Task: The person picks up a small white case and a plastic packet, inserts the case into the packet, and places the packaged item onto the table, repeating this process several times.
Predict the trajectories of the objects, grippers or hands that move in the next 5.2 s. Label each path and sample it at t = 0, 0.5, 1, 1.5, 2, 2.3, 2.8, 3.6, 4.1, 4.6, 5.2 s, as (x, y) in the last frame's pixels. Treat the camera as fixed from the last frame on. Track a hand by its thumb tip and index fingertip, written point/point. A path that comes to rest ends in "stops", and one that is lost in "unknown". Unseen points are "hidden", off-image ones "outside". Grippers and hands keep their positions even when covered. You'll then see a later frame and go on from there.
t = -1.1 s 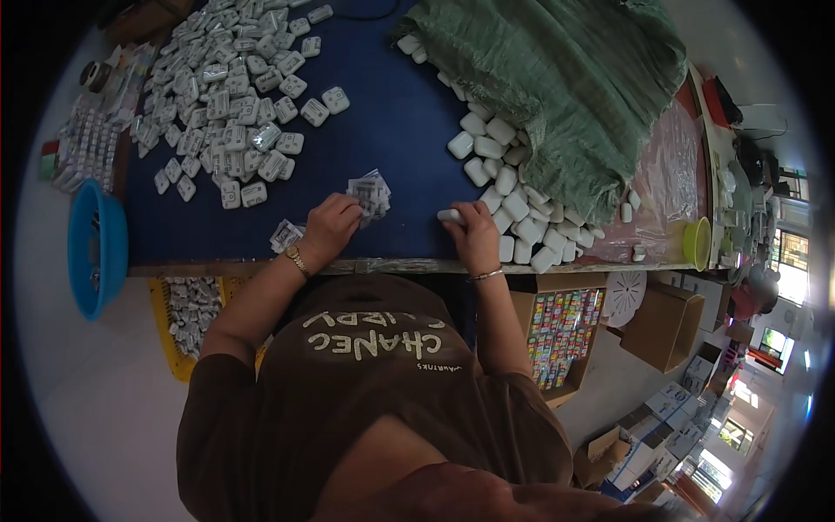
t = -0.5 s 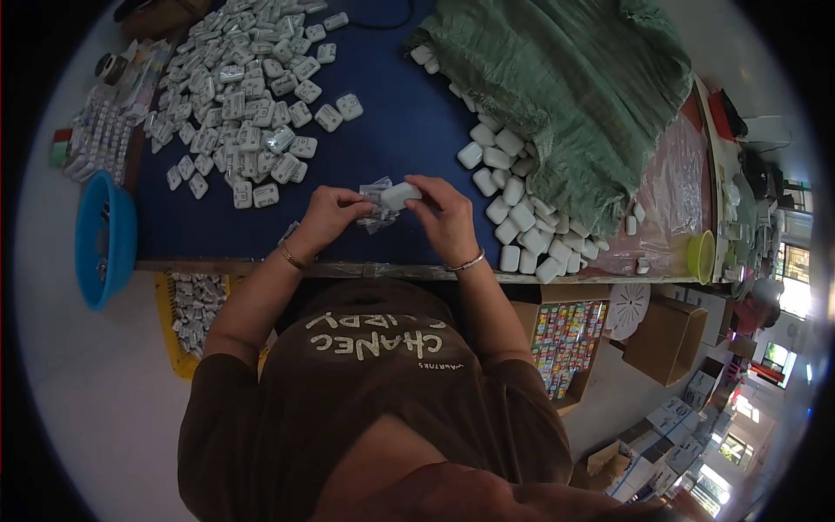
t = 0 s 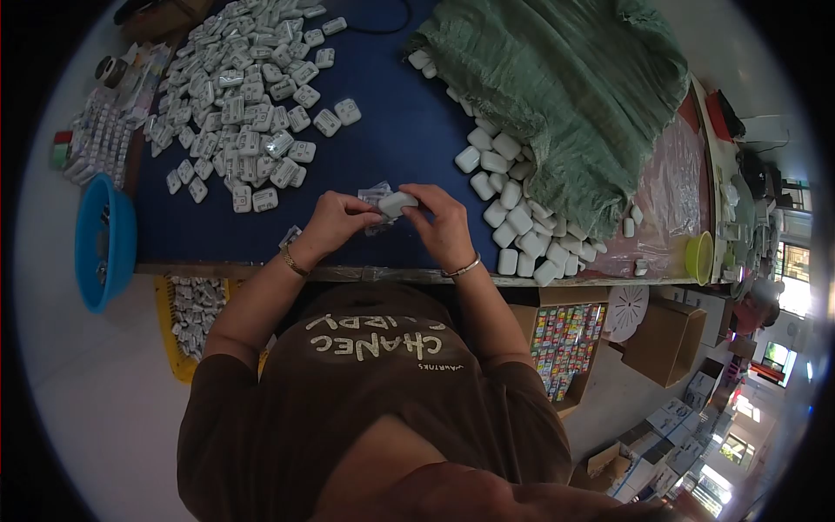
small white case: (397, 204) (389, 205) (385, 210) (380, 224) hidden hidden hidden hidden hidden hidden hidden
small white case: (498, 183) (498, 183) (498, 183) (498, 183) (484, 182) (476, 182) (446, 203) (392, 216) (398, 210) (391, 219) (387, 223)
small white case: (483, 185) (483, 185) (483, 185) (483, 185) (481, 182) (459, 191) (404, 226) stops
clear printed plastic packet: hidden hidden hidden hidden hidden hidden (372, 214) (377, 218) (387, 216) (386, 220) (384, 230)
left hand: (378, 219)/(376, 212) (384, 217)/(383, 210) (388, 218)/(388, 216) (382, 210)/(385, 211) (368, 228)/(373, 214) (366, 225)/(371, 219) (369, 223)/(373, 214) (375, 223)/(376, 219) (377, 229)/(377, 222) (383, 233)/(382, 217) (389, 231)/(390, 232)
right hand: (407, 209)/(404, 187) (400, 211)/(402, 191) (398, 210)/(396, 194) (396, 211)/(390, 199) (485, 189)/(490, 177) (478, 196)/(480, 182) (446, 208)/(452, 186) (403, 222)/(399, 204) (413, 215)/(410, 195) (402, 221)/(405, 199) (399, 213)/(403, 203)

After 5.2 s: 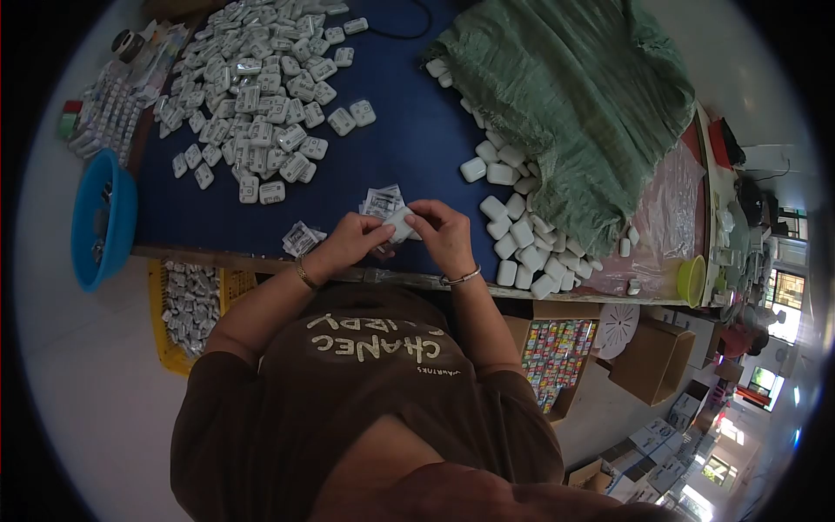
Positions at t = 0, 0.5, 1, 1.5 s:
left hand: (396, 234)/(396, 236) (393, 217)/(398, 223) (366, 207)/(370, 182) (371, 227)/(376, 219)
right hand: (408, 217)/(412, 208) (395, 227)/(391, 211) (438, 212)/(441, 197) (418, 226)/(425, 208)

